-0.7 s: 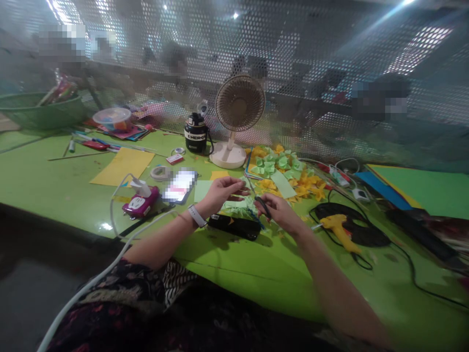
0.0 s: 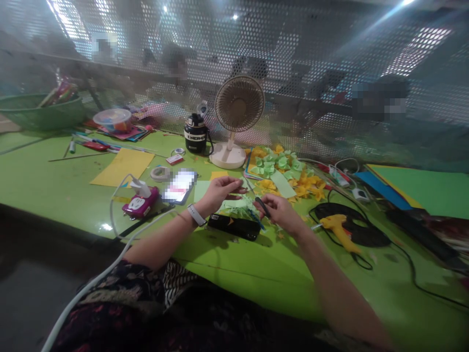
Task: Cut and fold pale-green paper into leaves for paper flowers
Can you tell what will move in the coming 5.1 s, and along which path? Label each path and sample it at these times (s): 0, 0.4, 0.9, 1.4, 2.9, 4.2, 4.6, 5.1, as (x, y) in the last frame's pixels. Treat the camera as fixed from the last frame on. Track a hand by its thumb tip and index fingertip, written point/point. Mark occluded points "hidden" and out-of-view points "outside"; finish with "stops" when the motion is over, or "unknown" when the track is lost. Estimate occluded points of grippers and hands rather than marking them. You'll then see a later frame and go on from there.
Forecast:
small pale-green paper leaf piece: (245, 185) (246, 185) (245, 185) (244, 184) hidden (252, 199) stops
left hand: (244, 182)/(240, 184) (246, 184)/(242, 186) (245, 181)/(240, 185) (244, 181)/(239, 184) (239, 196)/(248, 182) (256, 200)/(247, 204) (249, 199)/(249, 193) (233, 206)/(229, 201)
right hand: (250, 204)/(260, 210) (252, 205)/(262, 209) (251, 204)/(262, 210) (251, 205)/(262, 211) (264, 199)/(266, 201) (251, 200)/(253, 205) (250, 201)/(252, 206) (253, 196)/(257, 198)

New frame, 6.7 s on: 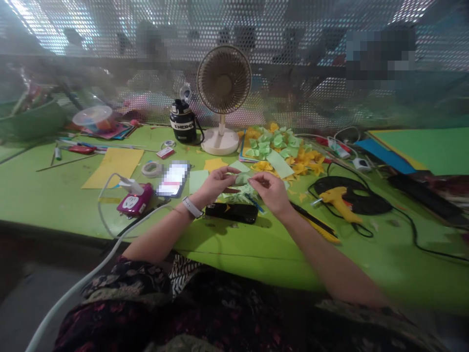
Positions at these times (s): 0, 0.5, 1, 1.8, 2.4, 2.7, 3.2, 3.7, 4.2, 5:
small pale-green paper leaf piece: (243, 179) (243, 180) (244, 181) (246, 178) (247, 180) (247, 181) (247, 181) (247, 181) (249, 186) (249, 222)
left hand: (241, 177)/(239, 174) (240, 177)/(242, 171) (240, 177)/(243, 172) (244, 180)/(243, 172) (244, 182)/(243, 174) (244, 182)/(242, 175) (243, 183)/(241, 175) (244, 183)/(242, 176) (245, 186)/(243, 180) (247, 188)/(246, 185)
right hand: (248, 180)/(251, 182) (249, 181)/(253, 184) (250, 181)/(253, 184) (249, 181)/(253, 184) (248, 182)/(252, 177) (249, 181)/(253, 176) (249, 182)/(254, 175) (249, 182)/(254, 181) (248, 188)/(257, 188) (253, 225)/(261, 227)

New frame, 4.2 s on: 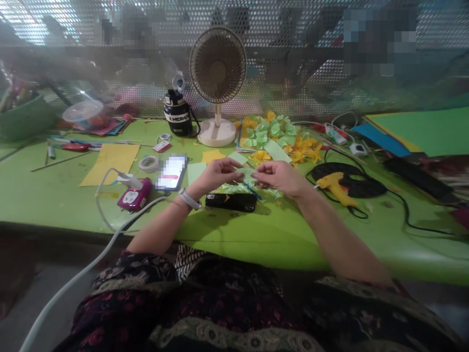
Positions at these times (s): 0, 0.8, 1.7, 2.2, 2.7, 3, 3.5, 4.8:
small pale-green paper leaf piece: (248, 175) (248, 210) (249, 205) stops
left hand: (244, 175)/(241, 169) (245, 177)/(244, 175) (256, 181)/(251, 181) (253, 184)/(252, 178) stops
right hand: (247, 176)/(255, 177) (253, 213)/(261, 215) (253, 207)/(258, 206) stops

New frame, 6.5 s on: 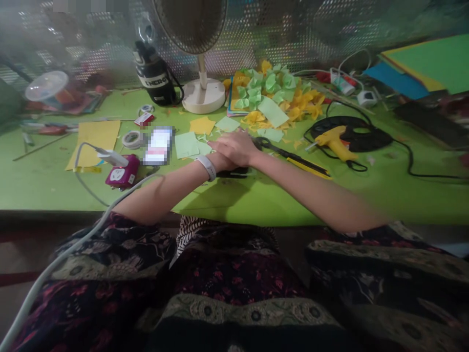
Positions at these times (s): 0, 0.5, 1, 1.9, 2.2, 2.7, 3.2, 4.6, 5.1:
small pale-green paper leaf piece: hidden hidden hidden (255, 159) (249, 133) (237, 135) (239, 137) (236, 144) (237, 145)

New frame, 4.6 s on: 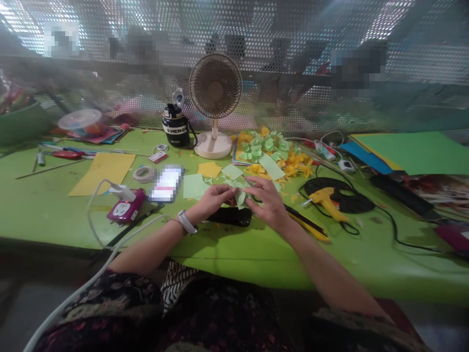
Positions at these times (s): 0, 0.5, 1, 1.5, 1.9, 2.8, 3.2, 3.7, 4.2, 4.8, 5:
small pale-green paper leaf piece: (241, 196) (242, 196) (242, 198) (239, 199) (235, 202) (238, 201) (236, 202) (237, 203) (239, 202) (239, 205) (239, 206)
left hand: (240, 190)/(236, 200) (242, 192)/(236, 200) (242, 192)/(235, 203) (241, 191)/(234, 199) (238, 191)/(229, 205) (241, 190)/(231, 205) (240, 190)/(231, 204) (241, 191)/(231, 205) (240, 190)/(233, 204) (244, 197)/(231, 207) (243, 201)/(232, 207)
right hand: (246, 199)/(240, 191) (247, 195)/(242, 195) (246, 196)/(244, 197) (246, 200)/(239, 198) (242, 204)/(235, 204) (244, 203)/(237, 199) (244, 204)/(233, 204) (244, 206)/(236, 203) (246, 204)/(237, 197) (246, 200)/(242, 200) (244, 202)/(244, 198)

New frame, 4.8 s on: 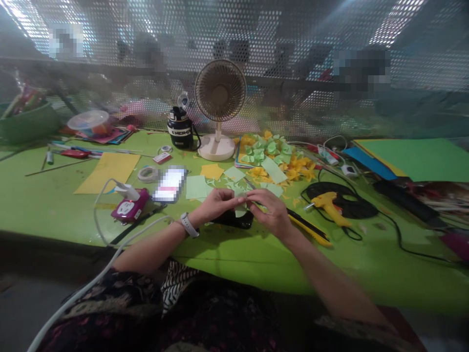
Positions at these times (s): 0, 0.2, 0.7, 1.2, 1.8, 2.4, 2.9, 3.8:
small pale-green paper leaf piece: (241, 206) (241, 208) (242, 211) (245, 192) (247, 192) stops
left hand: (246, 199)/(233, 208) (245, 203)/(234, 208) (250, 214)/(232, 214) (243, 200)/(244, 189) (239, 193)/(242, 186) (241, 194)/(243, 188) stops
right hand: (248, 202)/(244, 201) (246, 204)/(246, 199) (246, 204)/(247, 204) (252, 195)/(252, 198) (250, 200)/(252, 202) (249, 199)/(252, 199) (250, 199)/(253, 200) (250, 199)/(252, 187)

